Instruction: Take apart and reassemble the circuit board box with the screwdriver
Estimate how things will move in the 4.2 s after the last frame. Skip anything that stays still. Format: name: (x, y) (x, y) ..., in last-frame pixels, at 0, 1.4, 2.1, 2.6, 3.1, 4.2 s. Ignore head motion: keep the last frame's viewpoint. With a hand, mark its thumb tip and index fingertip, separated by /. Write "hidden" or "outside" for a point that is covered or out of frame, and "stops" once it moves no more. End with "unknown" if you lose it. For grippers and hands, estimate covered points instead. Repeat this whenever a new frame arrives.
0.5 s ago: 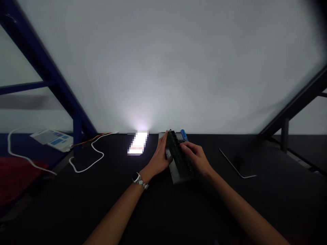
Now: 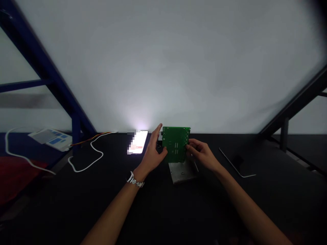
green circuit board: (176, 144) (181, 153) (179, 153) (178, 151) (185, 152) (178, 162)
left hand: (168, 146)/(162, 125) (168, 141)/(171, 144) (171, 141)/(174, 141) (166, 137)/(174, 137) (165, 138)/(170, 141) (171, 152)/(170, 155)
right hand: (186, 146)/(184, 145) (186, 146)/(189, 142) (180, 150)/(182, 147) (180, 153)/(178, 155) (182, 155)/(179, 152) (183, 155)/(183, 145)

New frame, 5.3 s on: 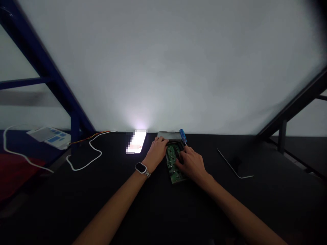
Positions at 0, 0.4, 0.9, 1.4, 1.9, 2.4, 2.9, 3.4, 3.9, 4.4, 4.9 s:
blue-handled screwdriver: (185, 142) (185, 142) (185, 142) (185, 142) (185, 142) (185, 142) (185, 142) (185, 143) (187, 143) (189, 126) (178, 130)
left hand: (166, 146)/(171, 143) (166, 145)/(172, 146) (166, 144)/(171, 147) (166, 144)/(169, 146) (165, 144)/(170, 145) (168, 146)/(170, 141) (184, 161)/(184, 162) (183, 160)/(182, 162) (189, 174)/(192, 166) (190, 177)/(192, 166) (192, 182)/(192, 169)
right hand: (178, 159)/(182, 161) (179, 159)/(183, 161) (177, 159)/(181, 161) (177, 160)/(181, 161) (177, 158)/(183, 159) (182, 156)/(183, 149) (184, 159)/(182, 146) (184, 158)/(182, 148) (186, 147)/(188, 150) (180, 129)/(181, 131) (170, 133)/(169, 136)

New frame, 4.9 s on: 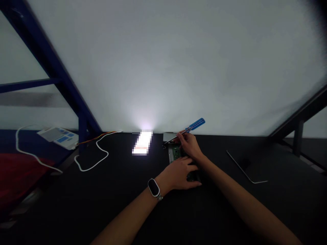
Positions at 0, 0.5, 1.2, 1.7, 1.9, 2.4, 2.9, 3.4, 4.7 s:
blue-handled screwdriver: (186, 131) (192, 132) (200, 139) (200, 139) (200, 138) (203, 135) (207, 133) (203, 130) (181, 125)
left hand: (202, 186)/(201, 172) (198, 172)/(197, 168) (171, 153)/(170, 150) (171, 153)/(172, 154) (171, 154)/(172, 155) (175, 153)/(177, 152) (174, 143)/(176, 143) (176, 145)/(178, 146) (177, 142)/(179, 141)
right hand: (178, 133)/(176, 136) (184, 134)/(181, 137) (193, 140)/(190, 143) (191, 141)/(188, 144) (190, 141)/(188, 145) (192, 139)/(191, 144) (197, 135)/(195, 141) (193, 134)/(192, 140) (176, 130)/(177, 134)

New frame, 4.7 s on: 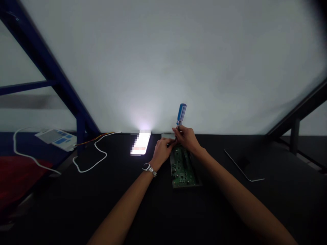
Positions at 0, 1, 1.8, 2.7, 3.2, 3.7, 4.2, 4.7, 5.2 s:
left hand: (175, 142)/(177, 141) (176, 141)/(176, 138) (177, 140)/(178, 140) (177, 140)/(179, 139) (178, 141)/(176, 141) (177, 141)/(180, 140) (178, 141)/(177, 142) (176, 142)/(178, 141) (172, 145)/(175, 147)
right hand: (173, 130)/(175, 134) (175, 133)/(174, 135) (176, 133)/(173, 130) (176, 132)/(172, 128) (173, 132)/(181, 135) (176, 133)/(174, 133) (172, 132)/(180, 135) (176, 127)/(181, 128) (177, 126)/(183, 128)

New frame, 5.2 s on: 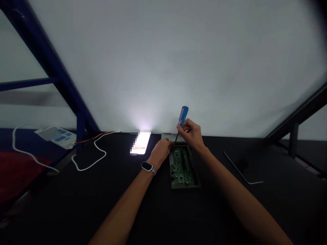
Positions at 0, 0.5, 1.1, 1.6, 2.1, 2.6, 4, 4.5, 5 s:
blue-handled screwdriver: (180, 127) (180, 126) (183, 123) (180, 127) (180, 128) (189, 128) (202, 138) (203, 133) (191, 120)
left hand: (172, 145)/(175, 148) (179, 148)/(180, 147) (201, 179)/(199, 174) (201, 178)/(198, 173) (200, 178)/(198, 173) (187, 158)/(185, 159) (173, 157)/(174, 156) (176, 155)/(177, 154) (181, 149)/(181, 149)
right hand: (177, 127)/(183, 129) (177, 127)/(182, 129) (178, 125)/(176, 132) (175, 129)/(171, 136) (175, 129)/(170, 136) (185, 127)/(179, 135) (199, 138)/(192, 143) (197, 134)/(192, 141) (186, 123)/(185, 133)

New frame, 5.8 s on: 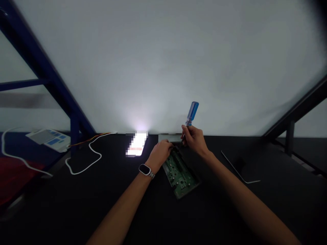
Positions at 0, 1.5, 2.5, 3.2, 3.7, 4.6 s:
blue-handled screwdriver: (188, 124) (178, 127) (177, 127) (176, 126) (174, 126) (178, 127)
left hand: (172, 148)/(174, 149) (174, 146)/(176, 144) (175, 145)/(174, 143) (176, 144)/(175, 140) (175, 141)/(178, 141) (176, 143)/(180, 141)
right hand: (183, 127)/(183, 136) (176, 136)/(171, 132) (172, 133)/(179, 137) (173, 133)/(174, 136) (173, 133)/(171, 133) (173, 133)/(177, 136)

